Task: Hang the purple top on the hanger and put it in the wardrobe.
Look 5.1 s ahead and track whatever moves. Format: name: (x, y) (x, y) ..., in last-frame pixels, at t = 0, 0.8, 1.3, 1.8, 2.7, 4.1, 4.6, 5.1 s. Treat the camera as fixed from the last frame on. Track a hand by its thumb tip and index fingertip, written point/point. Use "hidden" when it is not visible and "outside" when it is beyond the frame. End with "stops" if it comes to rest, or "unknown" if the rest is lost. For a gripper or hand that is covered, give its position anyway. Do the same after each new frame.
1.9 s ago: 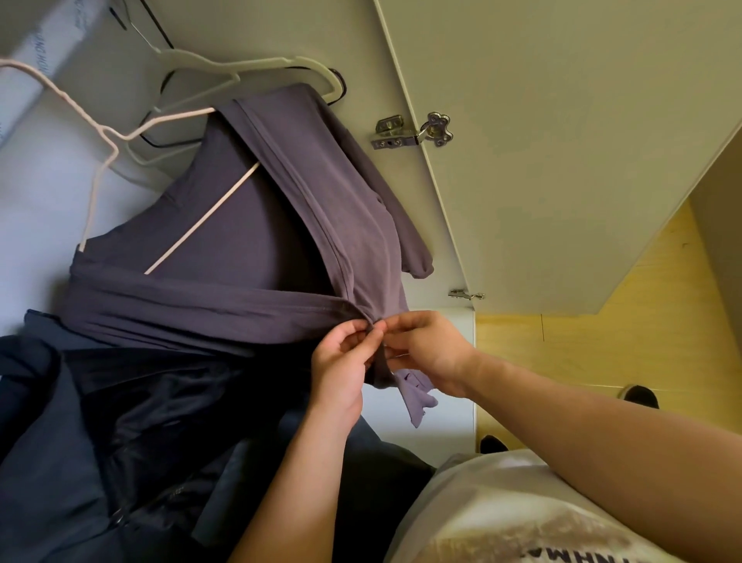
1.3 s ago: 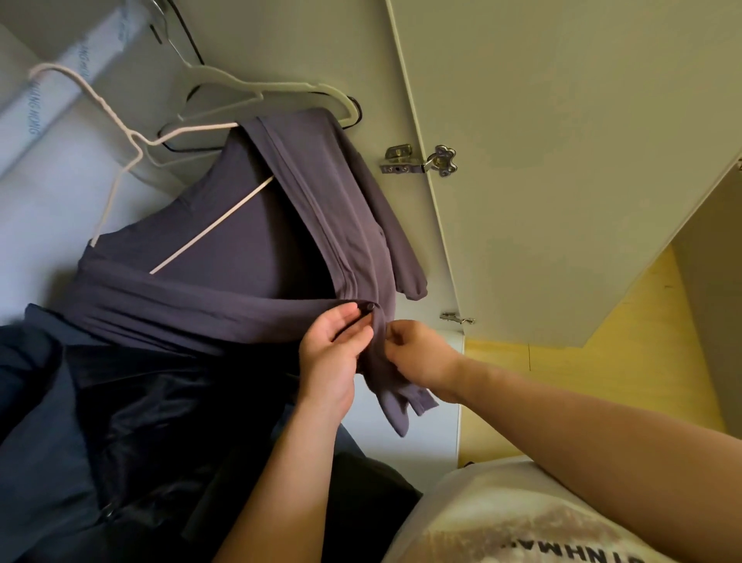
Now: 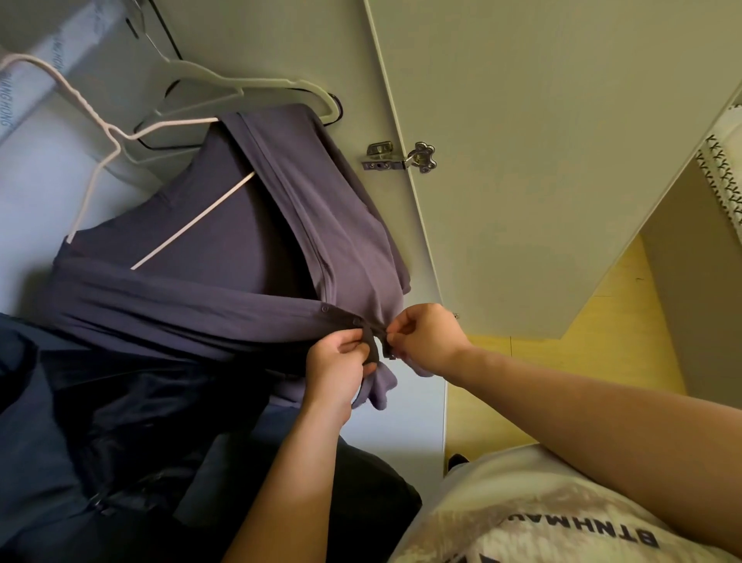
left hand: (362, 349)/(368, 333) (368, 346)/(368, 334) (369, 346)/(373, 338) (369, 342)/(376, 339) (379, 341)/(376, 326) (370, 336)/(366, 327) (372, 334)/(376, 321) (382, 332)/(384, 331)
right hand: (397, 339)/(392, 344) (391, 345)/(384, 346) (390, 338)/(381, 341) (371, 355)/(378, 340) (387, 336)/(383, 337) (380, 343)/(380, 336) (390, 337)/(383, 325) (390, 341)/(388, 333)

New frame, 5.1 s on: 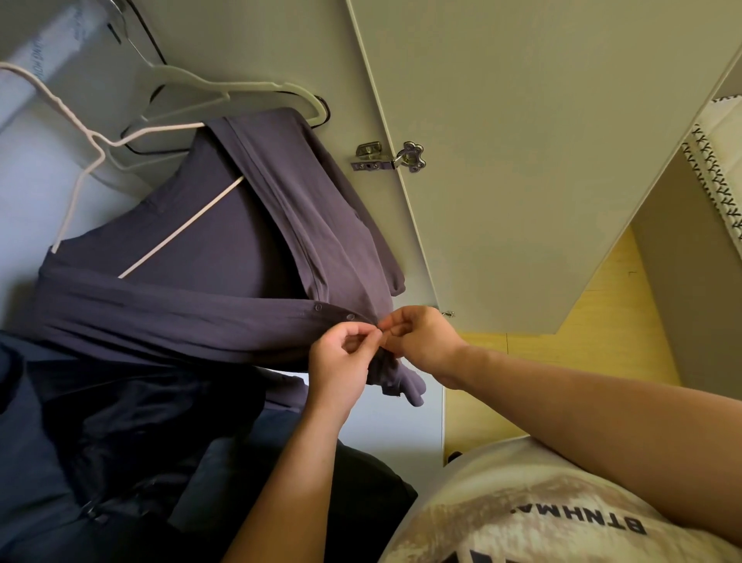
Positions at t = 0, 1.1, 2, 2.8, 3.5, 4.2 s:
left hand: (374, 333)/(376, 331) (362, 326)/(371, 343) (348, 330)/(358, 330) (374, 328)/(382, 325) (358, 333)/(359, 328) (371, 341)/(367, 321)
right hand: (383, 341)/(381, 334) (376, 334)/(371, 351) (373, 366)/(378, 355) (381, 335)/(379, 328) (393, 328)/(380, 320) (399, 314)/(391, 319)

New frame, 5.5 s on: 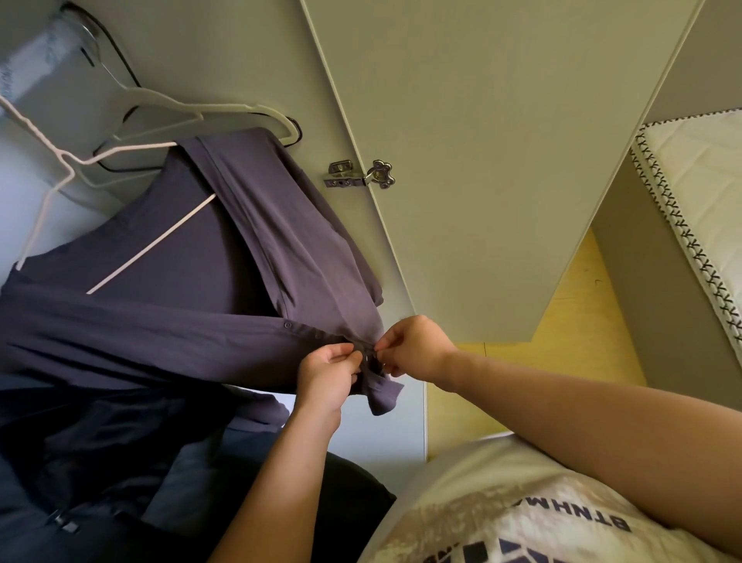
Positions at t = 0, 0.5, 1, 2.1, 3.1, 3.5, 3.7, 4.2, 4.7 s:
left hand: (356, 355)/(355, 344) (368, 357)/(368, 346) (369, 350)/(371, 340) (367, 341)/(358, 339) (351, 328)/(354, 315) (362, 330)/(353, 316) (354, 340)/(345, 320) (338, 340)/(340, 324) (342, 365)/(344, 333)
right hand: (392, 356)/(384, 360) (397, 359)/(388, 358) (389, 345)/(382, 349) (378, 338)/(364, 344) (383, 358)/(366, 340) (373, 349)/(373, 350) (373, 336)/(372, 337) (368, 313)/(375, 335) (390, 330)/(374, 335)

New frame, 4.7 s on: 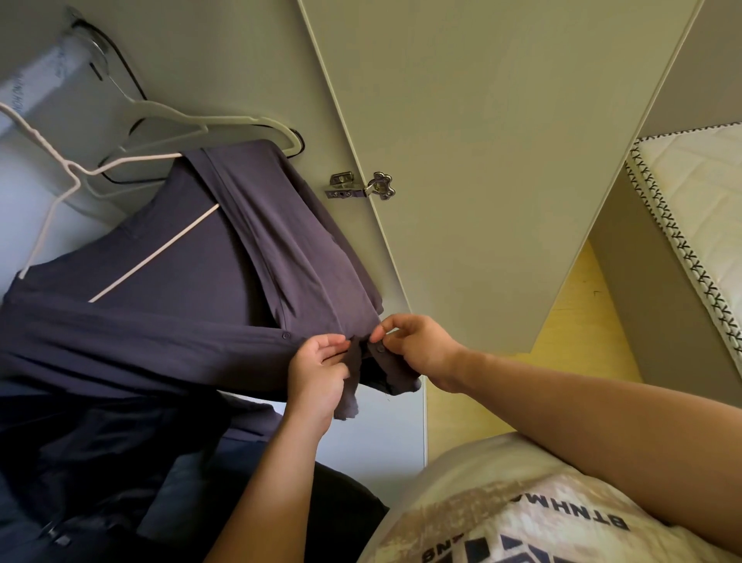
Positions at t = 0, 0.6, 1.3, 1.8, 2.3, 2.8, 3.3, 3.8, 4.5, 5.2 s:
left hand: (342, 375)/(345, 343) (349, 373)/(350, 377) (365, 374)/(377, 364) (363, 371)/(374, 364) (360, 371)/(363, 357) (365, 373)/(368, 359) (367, 369)/(368, 357) (369, 365)/(362, 357) (368, 367)/(362, 354) (364, 362)/(365, 347)
right hand: (390, 340)/(374, 344) (376, 356)/(375, 351) (382, 341)/(387, 338) (387, 357)/(384, 354) (391, 366)/(383, 365) (391, 363)/(383, 366) (388, 358)/(382, 362) (371, 375)/(370, 364) (387, 350)/(371, 354) (382, 363)/(370, 361)

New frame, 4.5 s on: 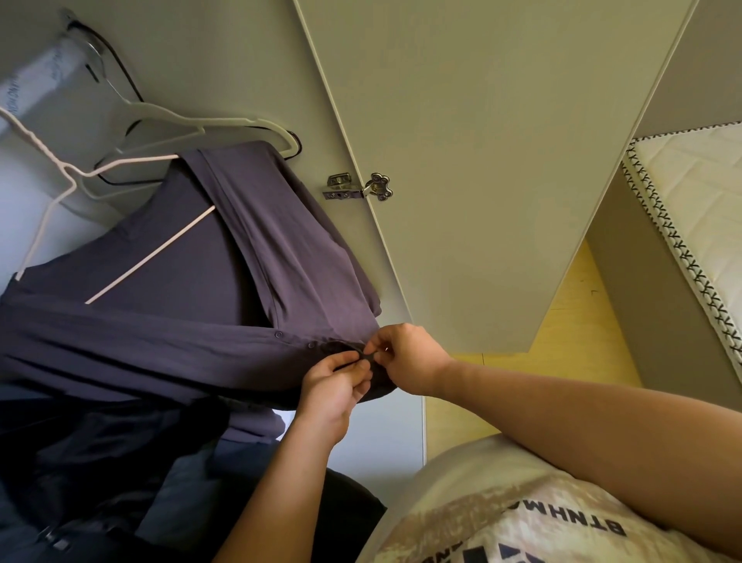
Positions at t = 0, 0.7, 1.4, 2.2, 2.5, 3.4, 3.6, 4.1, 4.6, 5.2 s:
purple button-up top: (206, 293) (206, 292) (235, 304) (237, 266) (235, 271) (232, 293) (227, 291) (226, 291) (232, 285) (226, 293)
pink wire hanger: (110, 212) (110, 212) (110, 212) (110, 212) (113, 207) (124, 226) (127, 226) (126, 225) (132, 222) (124, 227)
left hand: (366, 368)/(361, 355) (362, 363)/(363, 348) (346, 366)/(345, 359) (217, 194)/(213, 188) (160, 222)/(157, 232) (10, 242)/(9, 235) (30, 241)/(32, 238) outside (39, 350)/(34, 358) (41, 385)/(48, 375)
right hand: (386, 351)/(370, 355) (380, 364)/(368, 362) (383, 375)/(373, 369) (319, 188)/(306, 191) (264, 164)/(242, 152) (197, 169)/(184, 175) (196, 173)/(189, 181) (263, 170)/(257, 177) (288, 157)/(283, 150) (284, 155)/(280, 159)

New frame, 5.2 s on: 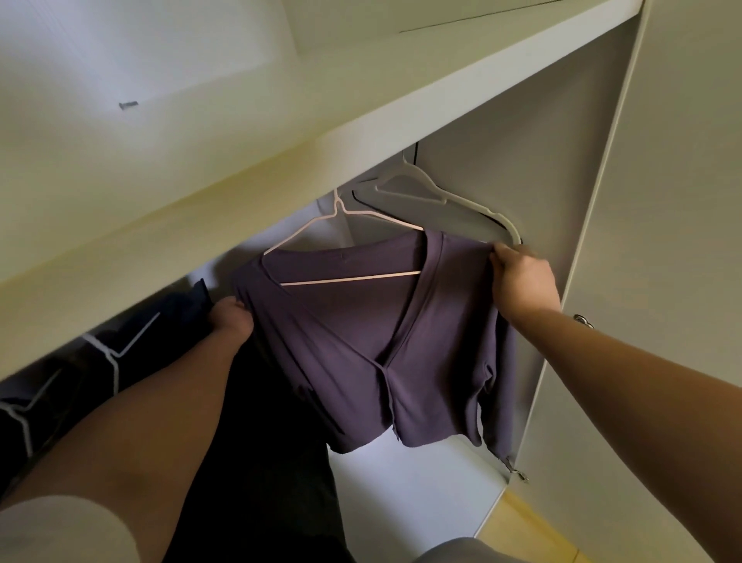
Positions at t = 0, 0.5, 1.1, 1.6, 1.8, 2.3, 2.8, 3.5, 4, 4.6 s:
purple button-up top: (377, 331) (387, 331) (386, 331) (388, 334) (388, 332) (383, 333) (381, 336) (392, 336) (396, 333) (390, 337)
left hand: (238, 318)/(244, 317) (274, 249)/(265, 261) (281, 243)/(279, 249) (307, 221)/(310, 233) (311, 221)/(313, 228) (277, 236)/(283, 255) (276, 249)/(282, 263) (281, 256)/(286, 270) (289, 257)/(290, 275) (285, 247)/(292, 260)
right hand: (499, 258)/(493, 256) (452, 249)/(461, 247) (424, 225)/(431, 232) (402, 224)/(409, 233) (395, 226)/(391, 230) (438, 230)/(442, 236) (422, 227)/(426, 239) (399, 226)/(397, 236) (392, 221)/(387, 233) (383, 214)/(384, 228)

